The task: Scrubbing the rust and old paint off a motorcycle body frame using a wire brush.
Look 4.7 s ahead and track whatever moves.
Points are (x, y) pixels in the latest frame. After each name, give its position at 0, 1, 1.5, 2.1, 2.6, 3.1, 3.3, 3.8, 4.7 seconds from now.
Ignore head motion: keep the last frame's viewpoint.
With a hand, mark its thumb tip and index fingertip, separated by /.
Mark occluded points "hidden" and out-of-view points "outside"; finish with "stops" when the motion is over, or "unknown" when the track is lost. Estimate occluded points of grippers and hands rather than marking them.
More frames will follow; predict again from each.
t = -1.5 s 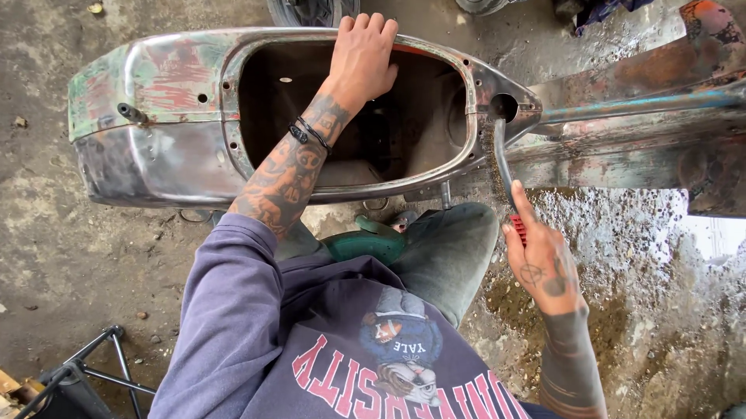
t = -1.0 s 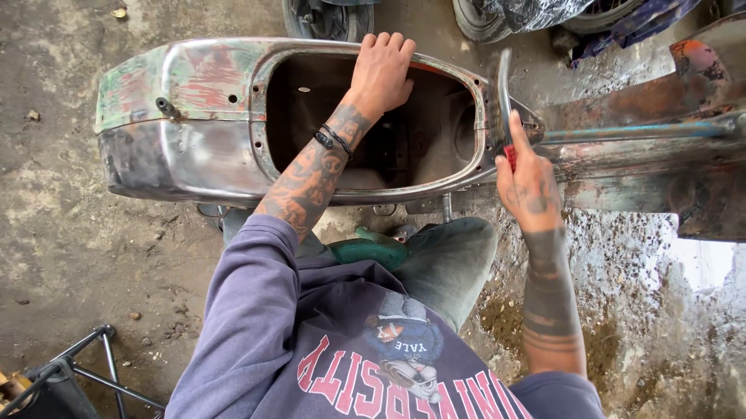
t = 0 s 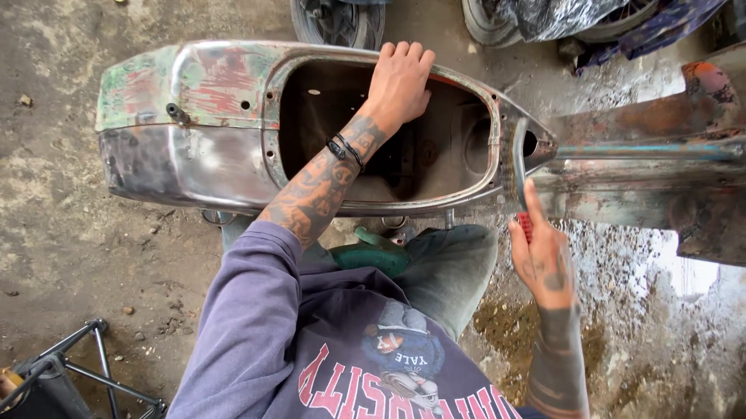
wire brush with red handle: (520, 179) (520, 191) (507, 119) (506, 71) (492, 112) (508, 129) (506, 126) (505, 101) (492, 131)
right hand: (515, 220)/(532, 178) (514, 235)/(533, 190) (505, 168)/(519, 119) (503, 111)/(515, 62) (493, 157)/(504, 111) (504, 175)/(516, 131) (502, 176)/(514, 133) (500, 150)/(515, 103) (490, 177)/(502, 130)

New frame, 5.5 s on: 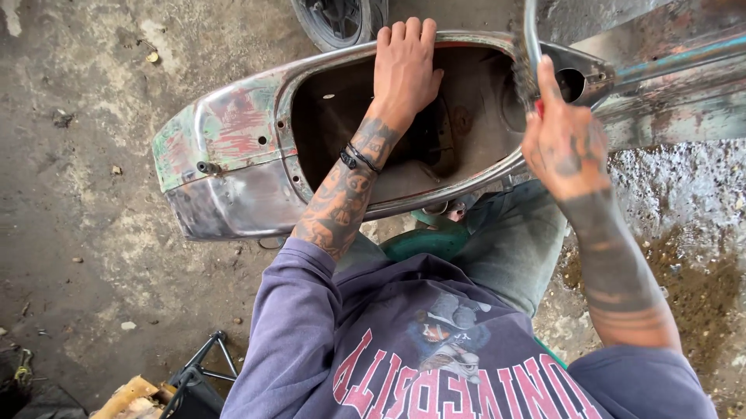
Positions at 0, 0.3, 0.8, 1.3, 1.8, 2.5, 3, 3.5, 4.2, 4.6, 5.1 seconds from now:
wire brush with red handle: (532, 56) (538, 47) (546, 23) (545, 67) (557, 92) (550, 93) (535, 52) (552, 20) (540, 24) (533, 86) (553, 76)
right hand: (536, 119)/(554, 60) (541, 105)/(559, 44) (543, 76)/(558, 18) (547, 127)/(562, 70) (559, 145)/(580, 91) (549, 150)/(564, 91) (542, 112)/(557, 58) (547, 78)/(568, 21) (541, 76)/(559, 5) (534, 141)/(550, 85) (556, 139)/(571, 84)

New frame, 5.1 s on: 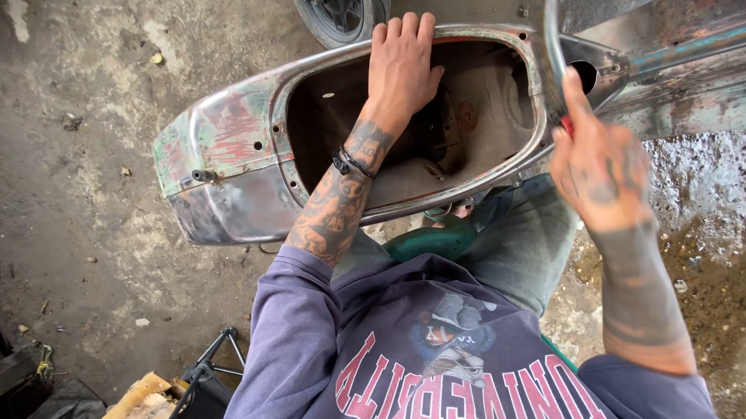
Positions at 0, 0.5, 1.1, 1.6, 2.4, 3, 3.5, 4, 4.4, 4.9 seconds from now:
wire brush with red handle: (556, 65) (555, 8) (544, 13) (554, 52) (522, 12) (540, 18) (550, 54) (551, 74) (539, 17) (536, 16)
right hand: (560, 131)/(575, 73) (554, 56)/outside (551, 71)/(560, 13) (562, 109)/(571, 49) (537, 66)/(537, 1) (548, 82)/(553, 18) (563, 116)/(565, 54) (560, 131)/(563, 69) (550, 81)/(554, 15) (542, 78)/(550, 13)

